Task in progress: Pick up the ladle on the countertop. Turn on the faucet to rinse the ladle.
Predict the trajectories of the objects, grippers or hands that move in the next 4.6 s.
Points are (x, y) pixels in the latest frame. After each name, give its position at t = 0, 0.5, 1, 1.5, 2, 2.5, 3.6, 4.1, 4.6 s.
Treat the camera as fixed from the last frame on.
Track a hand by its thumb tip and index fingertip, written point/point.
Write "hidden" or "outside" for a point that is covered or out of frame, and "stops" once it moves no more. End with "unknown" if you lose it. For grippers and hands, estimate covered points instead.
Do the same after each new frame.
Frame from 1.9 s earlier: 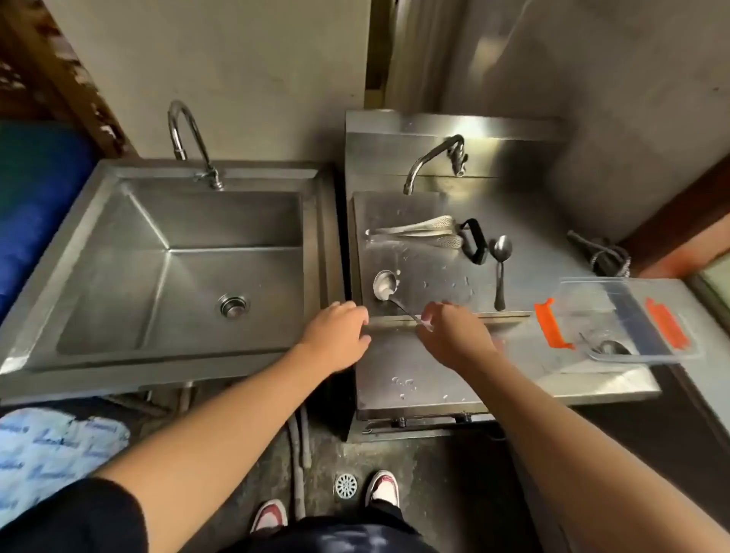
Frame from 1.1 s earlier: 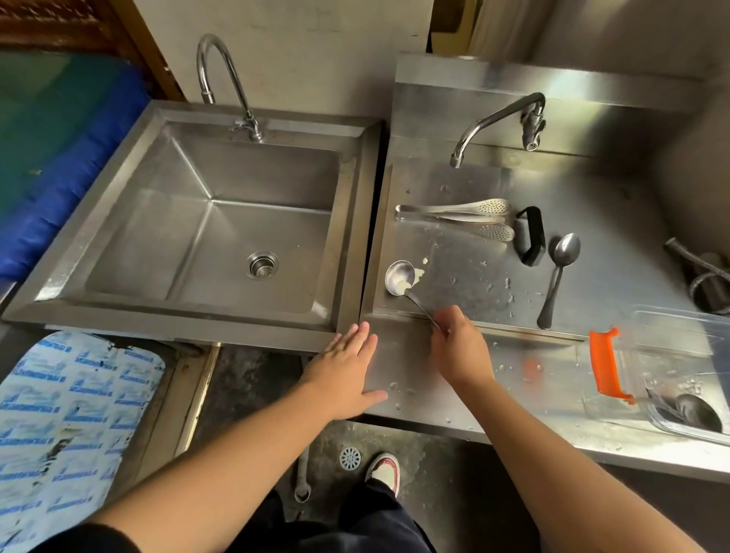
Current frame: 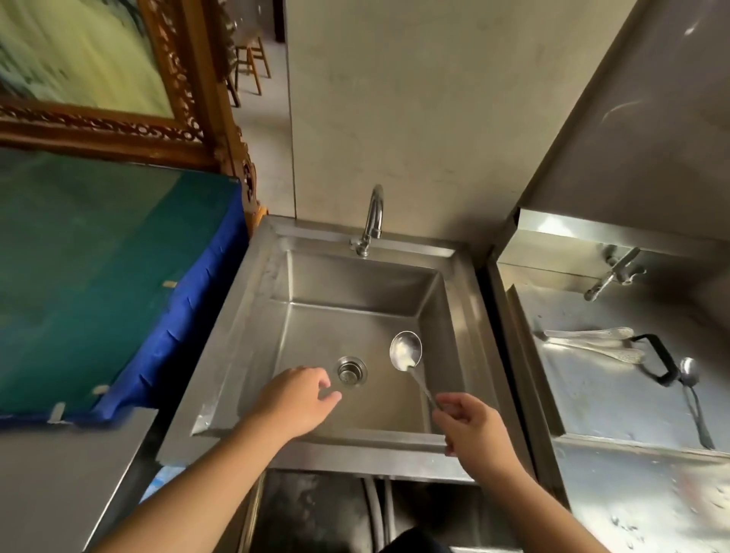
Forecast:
small steel ladle: (423, 388) (406, 325) (398, 310) (374, 294) (378, 289) (379, 288) (372, 292) stops
left hand: (341, 391)/(329, 384) (343, 289)/(337, 292) (351, 253)/(350, 246) (350, 250)/(353, 244) (351, 248)/(351, 246) (354, 244)/(354, 241) (372, 277)/(365, 262) (376, 270)/(357, 269) (360, 270)/(364, 268)
right hand: (437, 415)/(433, 403) (411, 343)/(409, 334) (400, 324)/(399, 317) (376, 306)/(376, 299) (381, 301)/(381, 294) (382, 298)/(381, 293) (369, 297)/(371, 290) (361, 298)/(364, 293) (366, 296)/(365, 292)

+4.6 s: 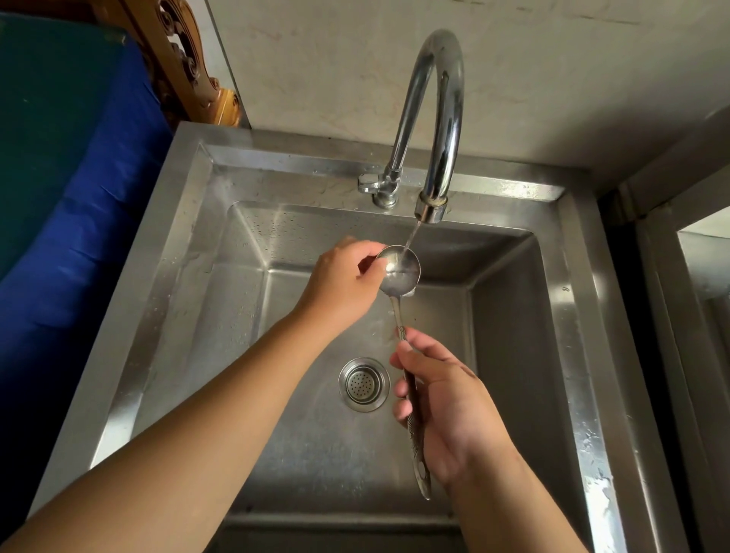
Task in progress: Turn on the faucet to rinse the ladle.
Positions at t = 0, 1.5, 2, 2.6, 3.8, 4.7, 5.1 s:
small steel ladle: (401, 333) (410, 308) (400, 334) (409, 331) (399, 333) (416, 309) (418, 312)
left hand: (380, 261)/(386, 253) (405, 269)/(392, 226) (408, 292)/(392, 238) (425, 292)/(399, 255) (414, 264)/(374, 262) (426, 278)/(407, 238) (436, 274)/(406, 240)
right hand: (393, 350)/(390, 335) (397, 324)/(399, 309) (391, 350)/(392, 340) (396, 344)/(409, 350) (384, 348)/(405, 362) (421, 325)/(404, 338) (425, 331)/(411, 345)

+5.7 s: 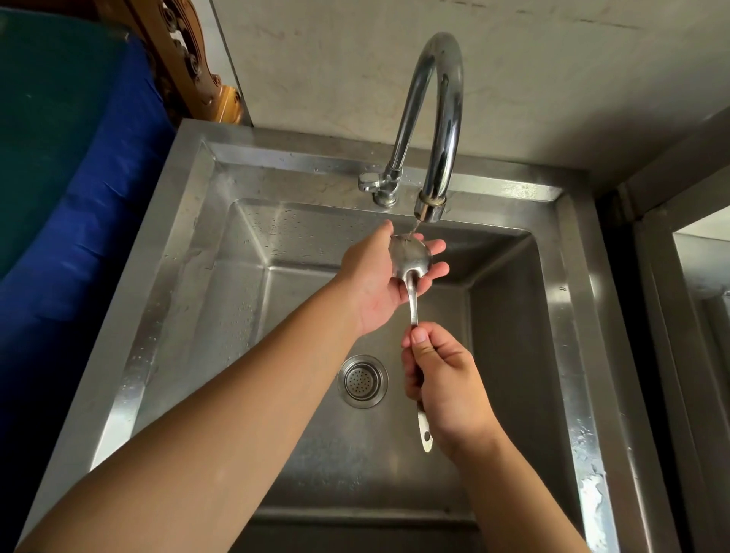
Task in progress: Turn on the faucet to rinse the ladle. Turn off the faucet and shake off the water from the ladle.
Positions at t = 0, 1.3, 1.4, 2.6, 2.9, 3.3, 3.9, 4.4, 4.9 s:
small steel ladle: (414, 314) (414, 315) (409, 312) (411, 332) (431, 314) (432, 353) (434, 354) (443, 358) (459, 349)
left hand: (393, 224)/(425, 239) (381, 222)/(411, 242) (388, 217)/(414, 239) (385, 270)/(398, 223) (346, 272)/(364, 223) (378, 246)/(375, 165) (378, 260)/(369, 181) (378, 270)/(369, 196) (440, 443)/(425, 451)
right hand: (414, 333)/(401, 351) (415, 330)/(387, 325) (409, 331)/(385, 322) (406, 343)/(397, 343) (421, 324)/(414, 329) (424, 367)/(416, 367) (430, 367)/(421, 368) (438, 370)/(431, 372) (437, 366)/(437, 368)

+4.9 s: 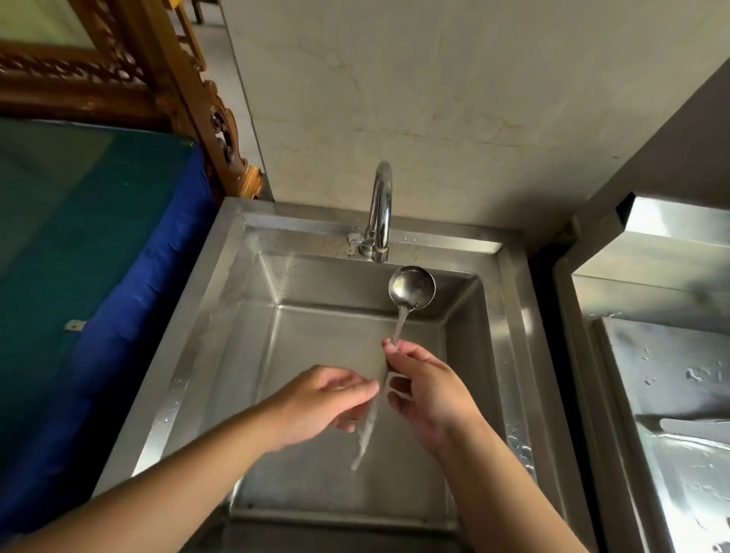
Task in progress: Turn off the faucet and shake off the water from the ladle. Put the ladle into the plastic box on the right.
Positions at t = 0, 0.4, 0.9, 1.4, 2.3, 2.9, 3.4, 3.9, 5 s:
small steel ladle: (396, 336) (359, 371) (321, 236) hidden (352, 522) hidden hidden outside outside
left hand: (379, 388)/(377, 405) (310, 418)/(314, 419) (151, 298)/(177, 254) unknown
right hand: (382, 347)/(383, 349) (411, 347)/(418, 344) (514, 264)/(521, 246) unknown

